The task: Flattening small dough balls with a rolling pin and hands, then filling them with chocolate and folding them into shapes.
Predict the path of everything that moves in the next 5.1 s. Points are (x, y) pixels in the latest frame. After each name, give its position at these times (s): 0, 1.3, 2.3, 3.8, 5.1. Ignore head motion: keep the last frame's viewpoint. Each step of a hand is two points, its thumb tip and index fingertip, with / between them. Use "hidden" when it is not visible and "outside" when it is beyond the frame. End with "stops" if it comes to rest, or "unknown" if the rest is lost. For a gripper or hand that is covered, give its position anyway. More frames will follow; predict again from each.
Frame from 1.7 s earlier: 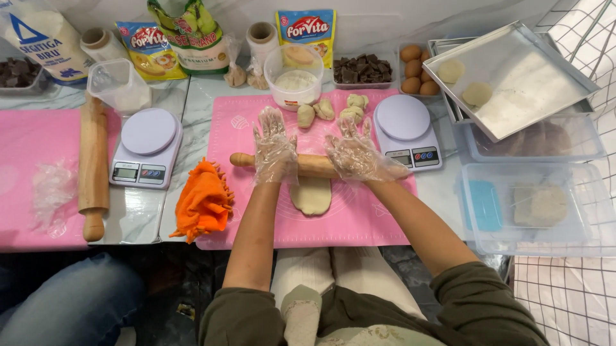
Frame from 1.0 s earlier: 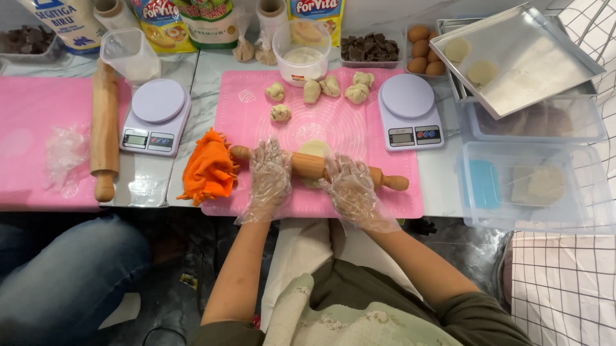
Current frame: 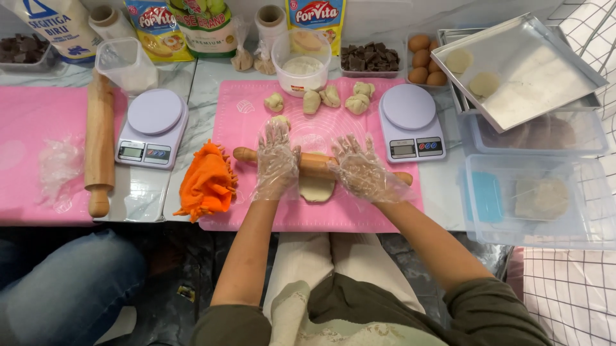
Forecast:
wooden rolling pin: (322, 166) (318, 194) (323, 160) (387, 130) (351, 139)
piece of pale dough: (317, 179) (315, 179) (315, 180) (330, 156) (324, 175)
left hand: (300, 149)/(285, 127) (286, 191)/(270, 171) (293, 140)/(281, 122) (336, 139)/(329, 141) (295, 170)/(291, 173)
right hand: (328, 169)/(330, 148) (320, 218)/(325, 190) (328, 164)/(334, 141) (383, 164)/(393, 154) (366, 174)/(375, 147)

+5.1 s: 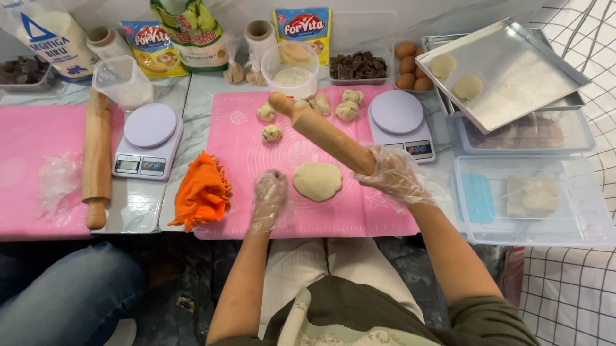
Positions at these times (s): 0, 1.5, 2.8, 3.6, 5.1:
wooden rolling pin: (339, 145) (322, 173) (320, 176) (320, 173) (276, 165)
left hand: (287, 177)/(284, 180) (302, 146)/(284, 120) (296, 155)/(282, 132) (276, 151)/(275, 147) (296, 156)/(255, 146)
right hand: (354, 179)/(363, 152) (323, 156)/(337, 147) (317, 168)/(318, 147) (329, 163)/(324, 151) (312, 190)/(318, 167)

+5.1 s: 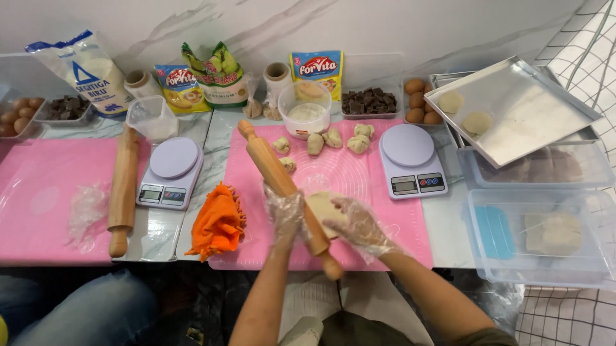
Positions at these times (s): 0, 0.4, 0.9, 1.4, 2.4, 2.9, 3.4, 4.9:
wooden rolling pin: (289, 197) (256, 191) (259, 188) (258, 180) (254, 189) stops
left hand: (308, 190)/(269, 180) (267, 185)/(248, 170) (263, 185)/(250, 167) (229, 195)/(241, 176) (300, 209)/(297, 197) (310, 208)/(310, 200) (316, 201)/(313, 197) (319, 215)/(321, 209)
right hand: (323, 223)/(329, 200) (386, 113)/(389, 112) (370, 99)/(382, 101) (380, 99)/(380, 97) (333, 203)/(331, 198) (336, 204)/(336, 199) (336, 203)/(336, 196) (327, 201)/(325, 194)

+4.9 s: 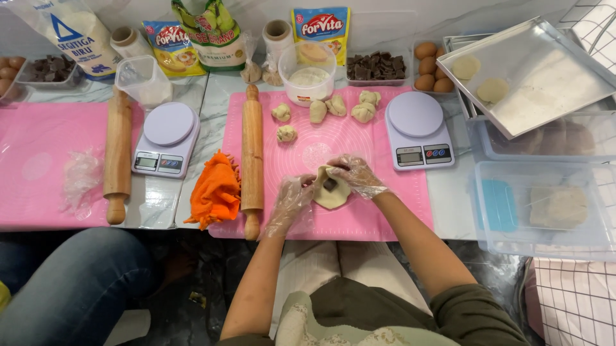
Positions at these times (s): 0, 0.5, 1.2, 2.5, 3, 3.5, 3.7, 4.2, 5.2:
left hand: (320, 185)/(322, 179) (324, 187)/(322, 169) (320, 187)/(323, 180) (319, 185)/(320, 182) (321, 189)/(318, 186) (326, 184)/(312, 161) (331, 180)/(328, 164) (325, 191)/(324, 175) (320, 191)/(322, 178)
right hand: (329, 171)/(327, 164) (328, 174)/(327, 166) (331, 175)/(329, 168) (340, 178)/(339, 176) (338, 183)/(341, 180) (328, 195)/(335, 181) (330, 188)/(334, 183) (334, 189)/(338, 180) (337, 182)/(335, 174)

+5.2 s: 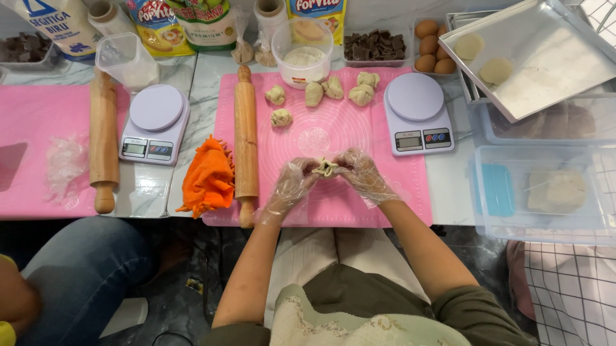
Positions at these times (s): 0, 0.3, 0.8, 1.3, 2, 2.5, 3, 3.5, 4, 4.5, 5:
left hand: (316, 177)/(319, 164) (318, 190)/(315, 161) (318, 180)/(322, 166) (318, 178)/(318, 170) (316, 181)/(325, 166) (318, 177)/(320, 167) (322, 174)/(323, 169) (322, 179)/(317, 171) (322, 177)/(315, 174) (326, 169)/(324, 167) (324, 181)/(322, 162)
right hand: (334, 168)/(332, 160) (335, 175)/(332, 165) (334, 174)/(327, 161) (333, 176)/(321, 168) (326, 185)/(329, 171) (332, 174)/(331, 169) (328, 174)/(329, 169) (328, 170)/(325, 159) (324, 168)/(326, 163) (329, 170)/(331, 166) (328, 167)/(324, 162)

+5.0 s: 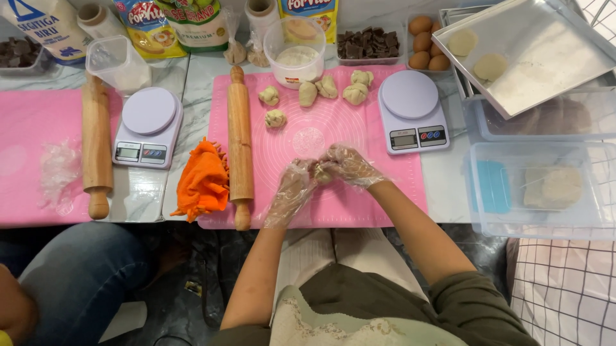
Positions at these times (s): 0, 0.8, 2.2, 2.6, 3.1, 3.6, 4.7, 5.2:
piece of pale dough: (323, 174) (324, 175) (321, 174) (321, 175) (327, 169) (318, 159) (332, 166) (342, 153)
left hand: (320, 182)/(318, 163) (315, 176)/(313, 166) (316, 180)/(315, 180) (311, 168)/(313, 164) (324, 173)/(323, 164) (318, 167)/(314, 149) (321, 163)/(334, 147) (281, 168)/(277, 157)
right hand: (323, 168)/(320, 163) (327, 179)/(323, 174) (327, 173)/(324, 168) (334, 167)/(331, 164) (332, 171)/(328, 157) (320, 160)/(318, 155) (331, 177)/(334, 155) (342, 132)/(339, 135)

